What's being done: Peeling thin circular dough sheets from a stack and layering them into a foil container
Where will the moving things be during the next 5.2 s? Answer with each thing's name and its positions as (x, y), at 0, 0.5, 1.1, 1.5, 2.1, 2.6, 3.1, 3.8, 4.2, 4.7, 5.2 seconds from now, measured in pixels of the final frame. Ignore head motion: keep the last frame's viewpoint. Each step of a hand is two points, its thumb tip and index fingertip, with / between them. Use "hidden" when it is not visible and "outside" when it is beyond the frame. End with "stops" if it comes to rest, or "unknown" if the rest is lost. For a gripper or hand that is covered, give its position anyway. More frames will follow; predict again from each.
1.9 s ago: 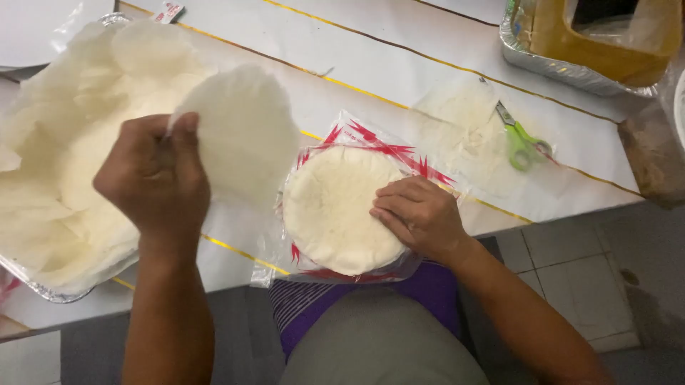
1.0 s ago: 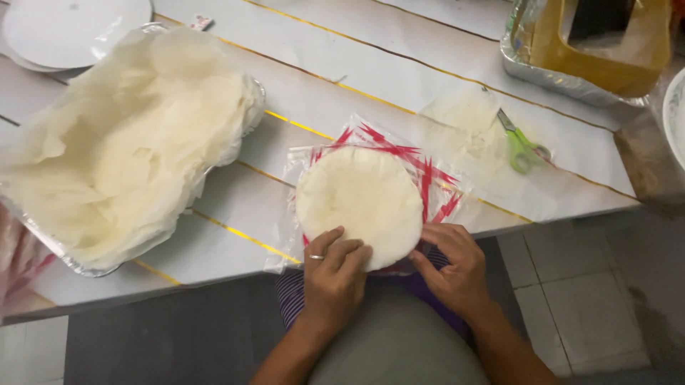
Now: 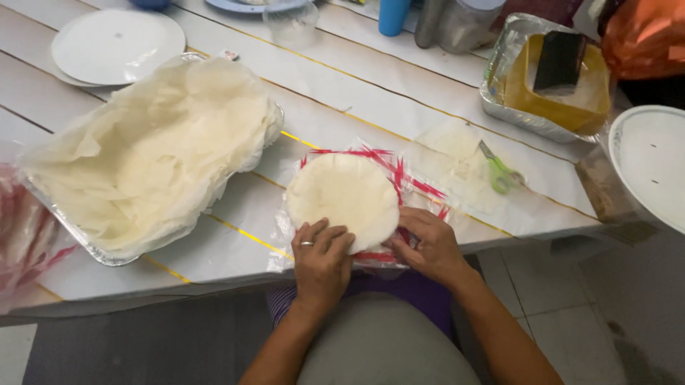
thin round dough sheet: (344, 201) (341, 202) (334, 198) (336, 203) (331, 219) (329, 218) (326, 221) (327, 218) (323, 220) (328, 226) (327, 221)
left hand: (348, 244)/(353, 239) (340, 247)/(343, 244) (327, 237)/(320, 229) (319, 249)/(302, 236) (320, 236)/(299, 209) (325, 235)/(306, 207) (322, 235)/(311, 212) (324, 232)/(310, 211) (332, 237)/(302, 206) (325, 238)/(300, 204) (326, 238)/(292, 204)
right hand: (387, 239)/(392, 224) (394, 240)/(406, 216) (366, 233)/(360, 229) (362, 225)/(366, 219) (355, 239)/(352, 224) (350, 238)/(344, 223) (335, 247)/(332, 226) (344, 231)/(336, 227) (338, 243)/(332, 229) (347, 230)/(344, 220) (350, 225)/(346, 215)

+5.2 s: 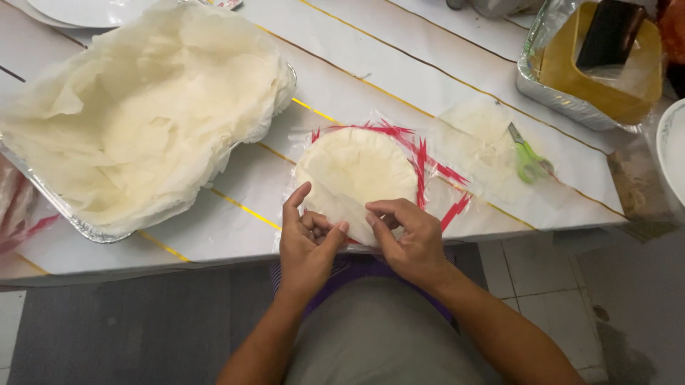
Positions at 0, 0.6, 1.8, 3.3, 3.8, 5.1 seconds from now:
thin round dough sheet: (342, 209) (352, 198) (360, 207) (366, 214) stops
left hand: (340, 227)/(303, 187) (357, 216)/(332, 177) (361, 211)/(353, 215) (363, 214)/(356, 230) (362, 214)/(356, 231) (369, 222)/(365, 234)
right hand: (369, 215)/(366, 204) (373, 217)/(373, 213) (369, 209)/(370, 210) (369, 215)/(375, 215) (379, 202)/(383, 220) (382, 207)/(383, 224)

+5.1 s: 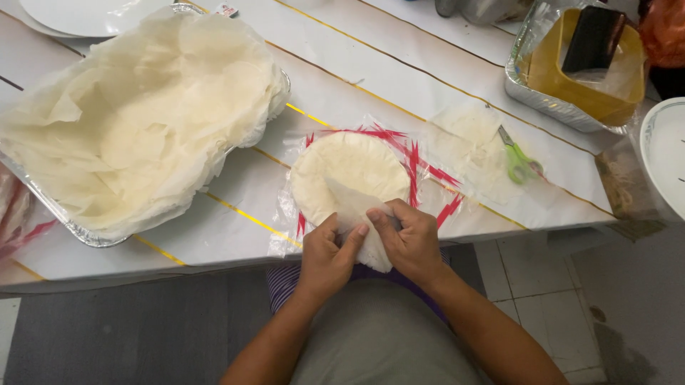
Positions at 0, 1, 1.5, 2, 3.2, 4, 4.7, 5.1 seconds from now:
thin round dough sheet: (361, 219) (359, 224) (359, 225) (360, 226) (367, 204) (366, 211) (369, 216) (369, 218)
left hand: (362, 223)/(359, 235) (353, 225)/(348, 230) (359, 229)/(350, 235) (352, 229)/(355, 242) (364, 209)/(361, 222) (358, 219)/(353, 230) (342, 198)/(344, 220) (340, 200)/(343, 223)
right hand: (374, 208)/(376, 225) (372, 212)/(367, 221) (371, 213)/(367, 217) (375, 213)/(374, 224) (387, 194)/(386, 209) (382, 200)/(385, 213) (387, 199)/(387, 215) (391, 202)/(390, 215)

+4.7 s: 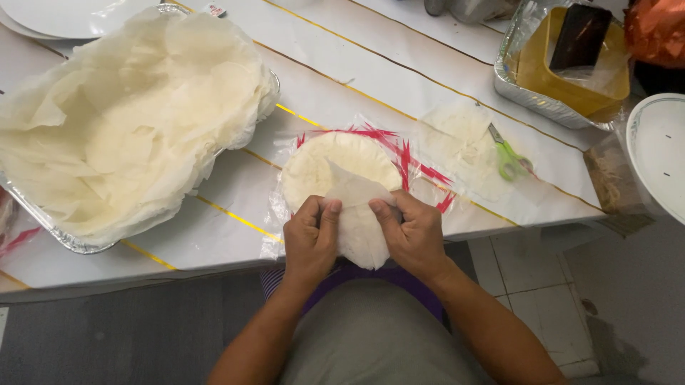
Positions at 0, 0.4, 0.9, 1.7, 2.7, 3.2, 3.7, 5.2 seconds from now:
thin round dough sheet: (361, 216) (361, 218) (360, 220) (363, 222) (363, 229) (365, 229) (366, 230) (366, 235)
left hand: (333, 199)/(336, 221) (331, 200)/(335, 223) (343, 192)/(346, 210) (343, 198)/(347, 212) (347, 197)/(347, 208) (342, 198)/(344, 211) (340, 200)/(343, 210) (350, 204)/(349, 216)

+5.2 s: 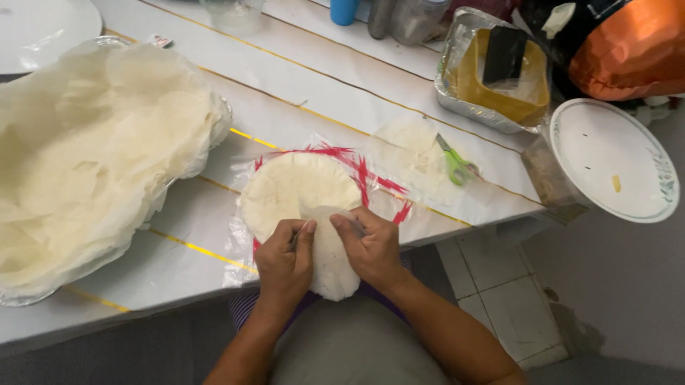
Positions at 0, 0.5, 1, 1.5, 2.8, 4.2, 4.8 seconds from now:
right hand: (336, 214)/(342, 232) (336, 211)/(344, 232) (338, 212)/(345, 233) (334, 208)/(333, 217) (341, 215)/(342, 226) (334, 221)/(339, 223) (336, 213)/(332, 220)

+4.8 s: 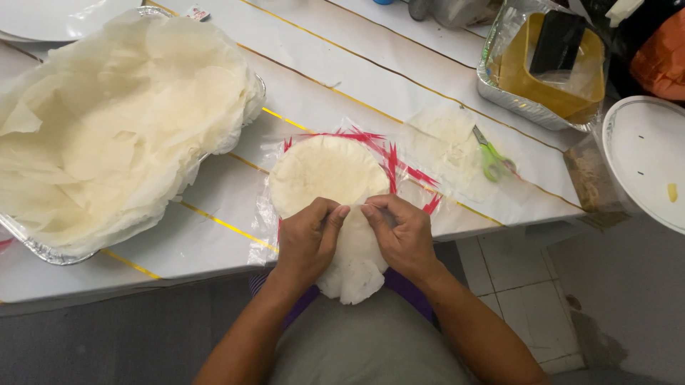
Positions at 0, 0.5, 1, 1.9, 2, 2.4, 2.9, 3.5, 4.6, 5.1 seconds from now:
right hand: (366, 202)/(361, 208) (363, 206)/(358, 211) (362, 208)/(360, 214) (365, 206)/(366, 217) (364, 207)/(367, 216) (366, 204)/(367, 214) (368, 205)/(369, 215) (355, 213)/(355, 221) (357, 207)/(357, 210) (362, 204)/(358, 213)

